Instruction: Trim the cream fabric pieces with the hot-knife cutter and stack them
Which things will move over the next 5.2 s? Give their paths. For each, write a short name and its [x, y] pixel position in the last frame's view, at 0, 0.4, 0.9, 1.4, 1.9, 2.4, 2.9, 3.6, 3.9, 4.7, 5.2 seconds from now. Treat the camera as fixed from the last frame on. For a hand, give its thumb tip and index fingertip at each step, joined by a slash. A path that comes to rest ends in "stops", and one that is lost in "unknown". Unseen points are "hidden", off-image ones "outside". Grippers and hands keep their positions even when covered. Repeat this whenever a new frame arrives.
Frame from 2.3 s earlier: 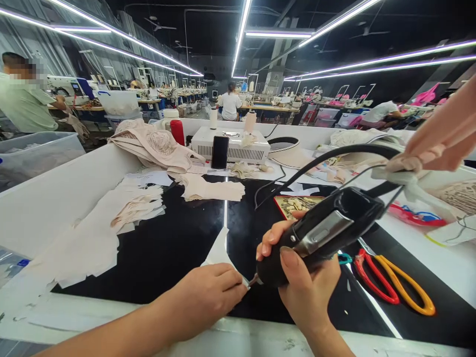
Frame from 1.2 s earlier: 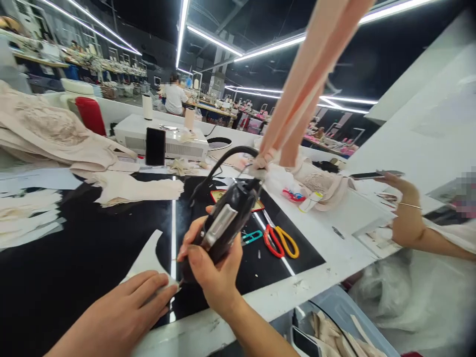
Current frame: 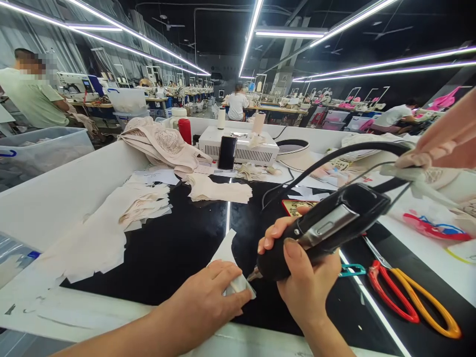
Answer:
black hot-knife cutter: [321, 228] [317, 225] [303, 221] [304, 231] [304, 231] [306, 232] [306, 231] [307, 231] [306, 231] [313, 228] [308, 221]
cream fabric piece: [227, 270] [229, 269] [227, 270] [231, 275] [230, 274] [229, 279] [223, 286] [222, 287] [222, 288] [215, 311] [215, 310]
left hand: [239, 304]/[249, 293] [240, 307]/[252, 293] [243, 311]/[253, 295] [236, 297]/[237, 282] [234, 300]/[238, 281] [231, 296]/[235, 277] [227, 282]/[233, 269] [226, 282]/[232, 269] [225, 279]/[229, 269] [227, 300]/[239, 281] [227, 304]/[240, 280]
right hand: [281, 231]/[297, 213] [278, 229]/[293, 213] [270, 225]/[284, 210] [272, 230]/[285, 217] [274, 230]/[285, 216] [275, 230]/[286, 217] [276, 230]/[287, 216] [275, 231]/[288, 216] [274, 231]/[286, 217] [272, 235]/[289, 216] [269, 225]/[287, 207]

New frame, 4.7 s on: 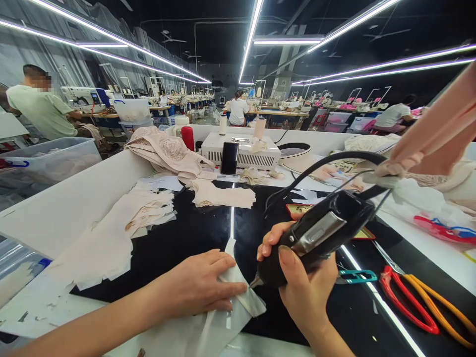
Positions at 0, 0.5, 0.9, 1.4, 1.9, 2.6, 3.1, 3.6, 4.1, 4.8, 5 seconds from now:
black hot-knife cutter: hidden hidden hidden hidden [263, 217] [255, 208] [232, 200] [227, 197] [226, 195] [286, 212] [333, 206]
cream fabric piece: [222, 319] [221, 319] [222, 320] [222, 320] [227, 313] [231, 310] [234, 310] [235, 310] [236, 300] [232, 283] [232, 284]
left hand: [233, 308]/[245, 288] [234, 312]/[246, 287] [235, 313]/[247, 288] [237, 314]/[247, 289] [228, 266]/[240, 265] [227, 274]/[240, 274] [229, 287]/[239, 277] [230, 288]/[240, 277] [231, 289]/[241, 276] [232, 269]/[239, 257] [229, 263]/[232, 260]
right hand: [276, 240]/[292, 221] [273, 230]/[290, 212] [268, 229]/[285, 211] [265, 224]/[282, 207] [263, 225]/[282, 207] [266, 226]/[283, 210] [265, 218]/[283, 204] [259, 211]/[277, 200] [254, 207]/[273, 196] [270, 213]/[285, 207] [287, 211]/[290, 203]

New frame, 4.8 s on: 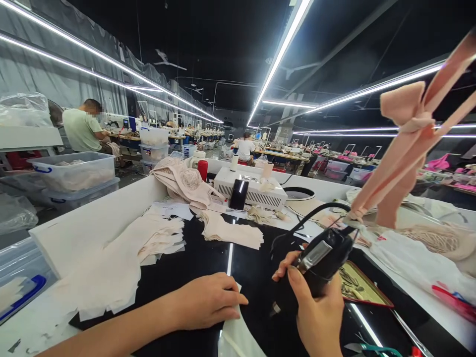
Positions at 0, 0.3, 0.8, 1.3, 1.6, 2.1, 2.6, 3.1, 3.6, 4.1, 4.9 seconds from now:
black hot-knife cutter: [316, 266] [353, 267] [430, 306] stops
cream fabric piece: [238, 339] [237, 342] [234, 351] [256, 345] [251, 354] [239, 351] [228, 342] [223, 326] [222, 318] [216, 301] [232, 232]
left hand: [239, 321]/[247, 306] [235, 312]/[239, 309] [227, 309]/[235, 318] [230, 298]/[243, 309] [243, 322]/[244, 316] [246, 326]/[229, 317] [232, 305]/[212, 303] [207, 277]/[192, 283] [193, 271]/[180, 276] [186, 268]/[177, 271] [211, 212]/[205, 214]
right hand: [287, 260]/[300, 255] [304, 260]/[304, 251] [278, 335]/[278, 298] [265, 326]/[244, 322] [255, 323]/[242, 334] [243, 336]/[231, 347] [244, 342]/[230, 349] [247, 334]/[239, 342] [245, 323]/[247, 339] [242, 304]/[237, 310] [258, 226]/[253, 226]

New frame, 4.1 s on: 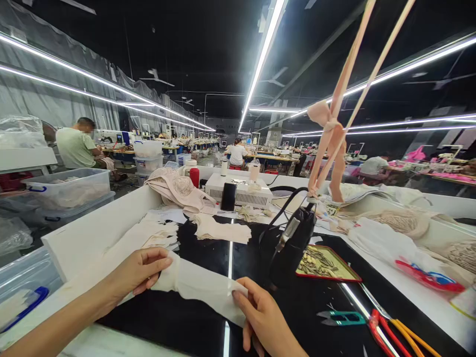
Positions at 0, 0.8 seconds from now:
cream fabric piece: [206, 287] [221, 230]
left hand: [178, 259]/[172, 266] [201, 213]/[197, 216]
right hand: [229, 287]/[227, 296] [243, 222]/[241, 224]

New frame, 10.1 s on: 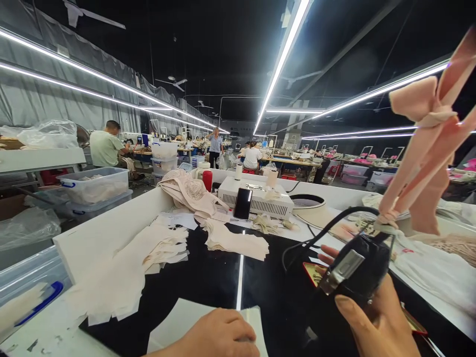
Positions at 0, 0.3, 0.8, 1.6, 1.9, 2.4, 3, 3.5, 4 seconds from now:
black hot-knife cutter: [356, 276] [343, 274] [316, 259] [316, 257] [312, 256] stops
cream fabric piece: [205, 329] [208, 330] [209, 330] [211, 353] [211, 349] [211, 346] stops
left hand: outside/[255, 356] outside outside/[262, 352] outside outside [270, 356]/outside outside/[269, 355] outside/[268, 354] outside/[266, 354]
right hand: [323, 280]/[338, 254] [304, 261]/[321, 257] [286, 250]/[303, 253] [288, 254]/[305, 242] [288, 255]/[302, 243] [289, 259]/[305, 241] [287, 261]/[300, 256] [287, 261]/[300, 254] [286, 259]/[302, 245]

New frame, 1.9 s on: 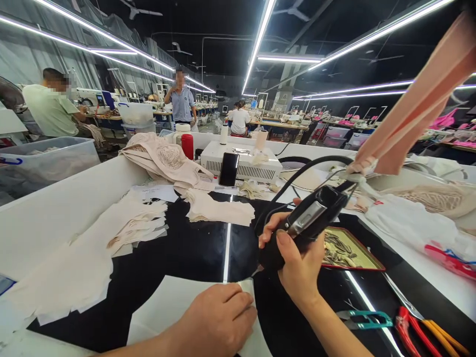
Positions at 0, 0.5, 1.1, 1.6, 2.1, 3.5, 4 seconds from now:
black hot-knife cutter: [303, 224] [306, 228] [304, 229] [303, 228] [304, 228] [299, 234] hidden
left hand: [252, 318]/[251, 320] [251, 313]/[253, 315] [249, 318]/[250, 312] stops
right hand: [276, 226]/[292, 210] [278, 231]/[296, 208] [274, 233]/[289, 225] [274, 233]/[290, 223] [274, 230]/[293, 213] [267, 234]/[285, 218] unknown

